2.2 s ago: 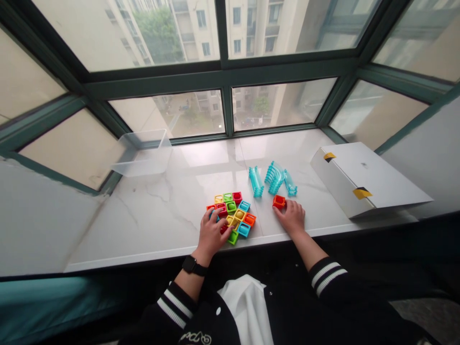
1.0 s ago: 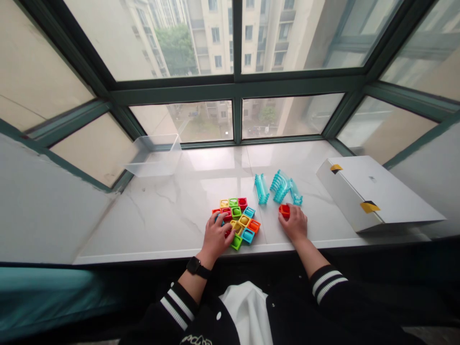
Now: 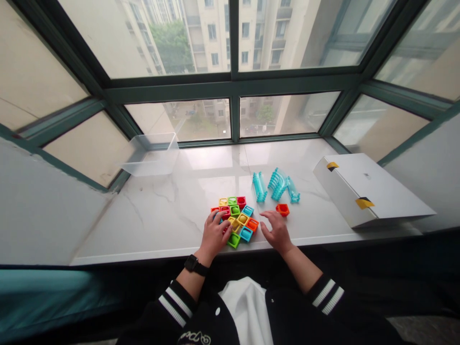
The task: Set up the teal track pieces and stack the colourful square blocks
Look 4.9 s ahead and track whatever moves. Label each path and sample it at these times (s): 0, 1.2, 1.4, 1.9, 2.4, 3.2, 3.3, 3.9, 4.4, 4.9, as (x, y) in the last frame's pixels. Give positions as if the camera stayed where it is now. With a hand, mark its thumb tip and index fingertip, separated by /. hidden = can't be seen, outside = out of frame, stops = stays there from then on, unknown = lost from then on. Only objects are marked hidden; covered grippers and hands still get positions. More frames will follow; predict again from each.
yellow square block: (236, 227) (245, 220) (245, 221) (255, 226) (261, 219) (263, 209) stops
left hand: (230, 226)/(231, 225) (242, 230)/(237, 217) (241, 231)/(238, 218) (249, 234)/(251, 221) (259, 226)/(258, 212) (260, 226)/(261, 218) (260, 226)/(261, 218) (253, 220)/(256, 214) (201, 221)/(200, 214) (210, 222)/(210, 214)
right hand: (264, 223)/(260, 215) (246, 228)/(245, 224) (247, 229)/(248, 220) (258, 232)/(253, 217) (266, 223)/(261, 211) (266, 212)/(263, 204) (266, 212)/(263, 204) (265, 212)/(263, 205) (280, 211)/(281, 202) (282, 211)/(280, 204)

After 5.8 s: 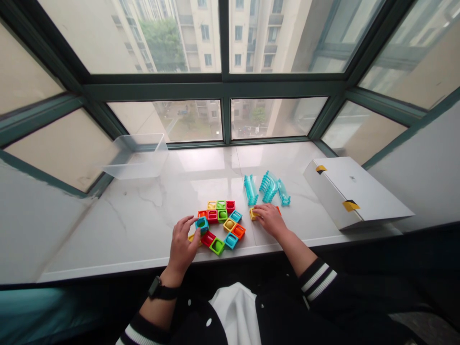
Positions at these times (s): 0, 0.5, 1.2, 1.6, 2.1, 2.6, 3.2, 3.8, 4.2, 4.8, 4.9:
blue square block: (202, 225) (202, 224) (202, 224) (201, 224) (203, 227) (206, 225) (238, 218) (243, 222) (245, 223) (261, 221) (268, 220)
left hand: (198, 229)/(198, 219) (200, 231)/(193, 216) (202, 229)/(198, 218) (202, 229)/(197, 219) (203, 229)/(199, 220) (205, 229)/(203, 219) (238, 226)/(235, 208) (243, 230)/(239, 217) (245, 232)/(239, 220) (254, 230)/(252, 215) (248, 226)/(247, 214)
right hand: (257, 216)/(252, 213) (254, 217)/(249, 214) (224, 246)/(222, 229) (224, 246)/(222, 229) unknown

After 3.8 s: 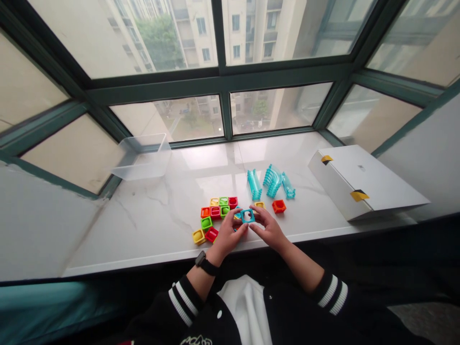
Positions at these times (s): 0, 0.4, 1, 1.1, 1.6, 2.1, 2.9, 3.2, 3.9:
blue square block: (248, 217) (250, 217) (266, 214) (274, 214) (290, 222) stops
left hand: (248, 224)/(243, 211) (251, 226)/(244, 214) (259, 223)/(257, 209) (253, 220)/(252, 209) (224, 218)/(223, 210) (211, 218)/(209, 211) (210, 221)/(208, 214) (210, 223)/(208, 216) (235, 237)/(236, 222)
right hand: (251, 225)/(252, 206) (250, 226)/(250, 207) (262, 222)/(268, 204) (269, 221)/(275, 204) (287, 227)/(290, 213) (284, 228)/(287, 215) (283, 229)/(289, 213) (290, 222)/(291, 210) (246, 234)/(239, 225)

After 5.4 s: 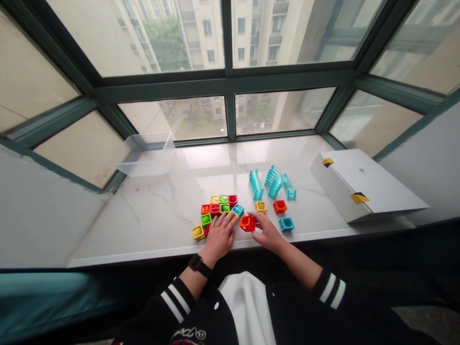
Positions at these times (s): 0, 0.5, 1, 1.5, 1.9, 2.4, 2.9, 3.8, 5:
orange square block: (247, 223) (243, 225) (243, 223) (246, 222) (267, 211) (288, 202) (283, 201) stops
left hand: (233, 230)/(239, 218) (239, 230)/(238, 214) (242, 229)/(240, 216) (245, 228)/(242, 215) (267, 218)/(261, 206) (284, 212)/(279, 198) (284, 214)/(274, 201) (286, 217)/(277, 200) (213, 220)/(215, 215)
right hand: (255, 233)/(248, 214) (249, 233)/(246, 217) (249, 232)/(246, 217) (251, 230)/(250, 212) (265, 219)/(271, 202) (290, 206)/(290, 196) (287, 205)/(285, 195) (286, 206)/(284, 195) (288, 207)/(292, 191)

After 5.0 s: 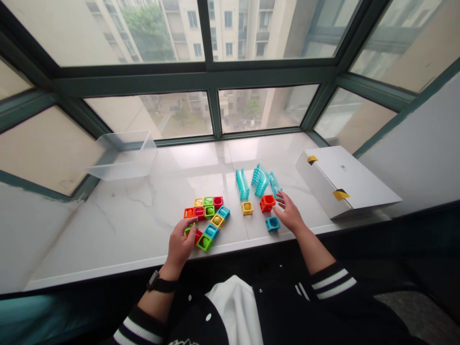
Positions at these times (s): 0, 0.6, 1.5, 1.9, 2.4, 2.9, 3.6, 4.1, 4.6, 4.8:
yellow square block: (217, 221) (217, 221) (219, 223) (222, 228) (223, 238) (227, 230) (228, 232) (231, 230) (245, 214) (255, 204)
left hand: (195, 226)/(198, 220) (216, 234)/(209, 226) (214, 236)/(212, 227) (212, 234)/(211, 219) (213, 232)/(212, 219) (214, 230)/(211, 218) (223, 234)/(224, 229) (226, 229)/(226, 225) (239, 218)/(237, 211) (243, 214)/(241, 203)
right hand: (274, 207)/(277, 191) (239, 221)/(232, 216) (222, 234)/(219, 228) (227, 232)/(224, 233) (229, 239)/(224, 241) (233, 235)/(236, 233) (233, 237)/(229, 220) (233, 238)/(230, 221) (250, 220)/(245, 208) (261, 209)/(256, 197)

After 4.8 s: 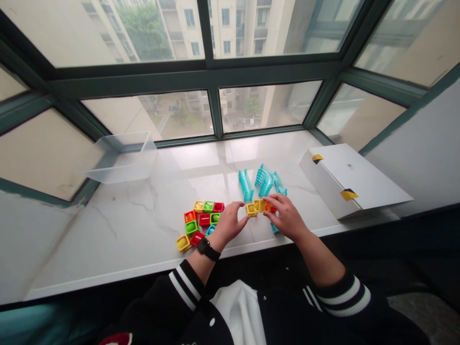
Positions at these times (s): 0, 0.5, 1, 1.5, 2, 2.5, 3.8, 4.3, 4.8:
yellow square block: (260, 206) (257, 205) (253, 206) stops
left hand: (248, 216)/(246, 205) (251, 215)/(249, 200) (250, 215)/(249, 202) (250, 214)/(249, 206) (249, 214)/(248, 206) (243, 215)/(245, 204) (184, 234)/(188, 224) (188, 246)/(188, 235) (189, 253)/(195, 240)
right hand: (267, 211)/(261, 198) (262, 209)/(256, 199) (258, 209)/(252, 201) (257, 208)/(251, 201) (257, 208)/(251, 201) (256, 209)/(251, 201) (254, 211)/(247, 207) (213, 248)/(206, 230) (207, 255)/(196, 235)

